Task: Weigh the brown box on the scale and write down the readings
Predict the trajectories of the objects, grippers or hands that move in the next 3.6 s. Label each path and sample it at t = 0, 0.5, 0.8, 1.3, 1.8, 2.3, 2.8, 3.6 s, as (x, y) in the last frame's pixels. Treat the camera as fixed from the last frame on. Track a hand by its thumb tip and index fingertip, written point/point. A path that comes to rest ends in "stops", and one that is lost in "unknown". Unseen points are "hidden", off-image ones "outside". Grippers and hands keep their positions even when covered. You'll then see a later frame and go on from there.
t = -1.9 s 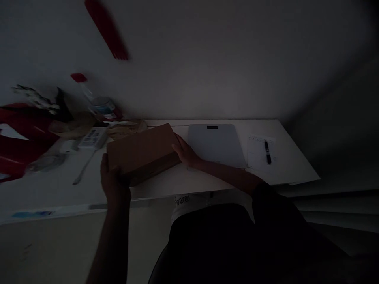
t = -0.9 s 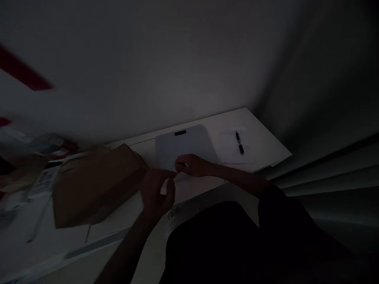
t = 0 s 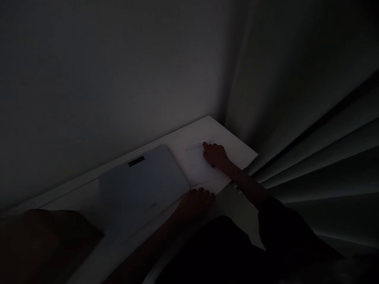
black pen: (209, 155) (213, 144) (204, 130) (194, 140) (194, 144) (193, 144) (193, 143) (193, 157)
left hand: (207, 200)/(211, 198) (213, 182)/(217, 178) (212, 183)/(215, 181) stops
right hand: (205, 151)/(204, 145) (211, 138)/(205, 139) (193, 130)/(195, 133) (185, 144)/(190, 148) (182, 146)/(190, 149) (183, 146)/(190, 149) (184, 146)/(190, 149) (193, 149)/(186, 149)

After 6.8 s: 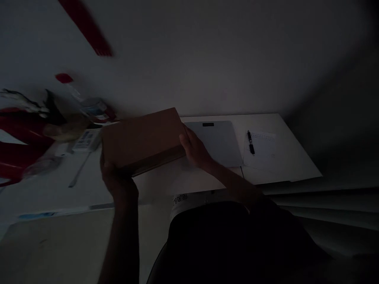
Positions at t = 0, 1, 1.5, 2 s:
brown cardboard box: (144, 143) (214, 134) stops
left hand: (115, 161)/(110, 143) (191, 139)/(188, 127) (190, 140)/(186, 130) (180, 132)/(177, 126)
right hand: (180, 133)/(176, 122) (246, 134)/(237, 126) (244, 135)/(237, 126) (256, 127)/(241, 127)

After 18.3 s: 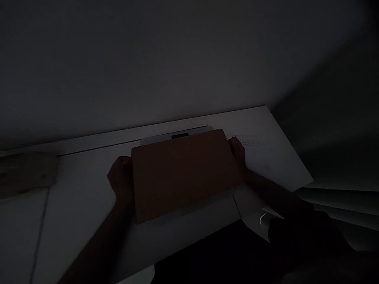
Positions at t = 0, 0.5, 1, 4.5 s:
left hand: (129, 162)/(132, 168) (129, 162)/(133, 168) (120, 168)/(124, 173) (173, 248)/(185, 255)
right hand: (232, 139)/(230, 151) (234, 140)/(229, 150) (244, 134)/(230, 138) (200, 173)/(201, 174)

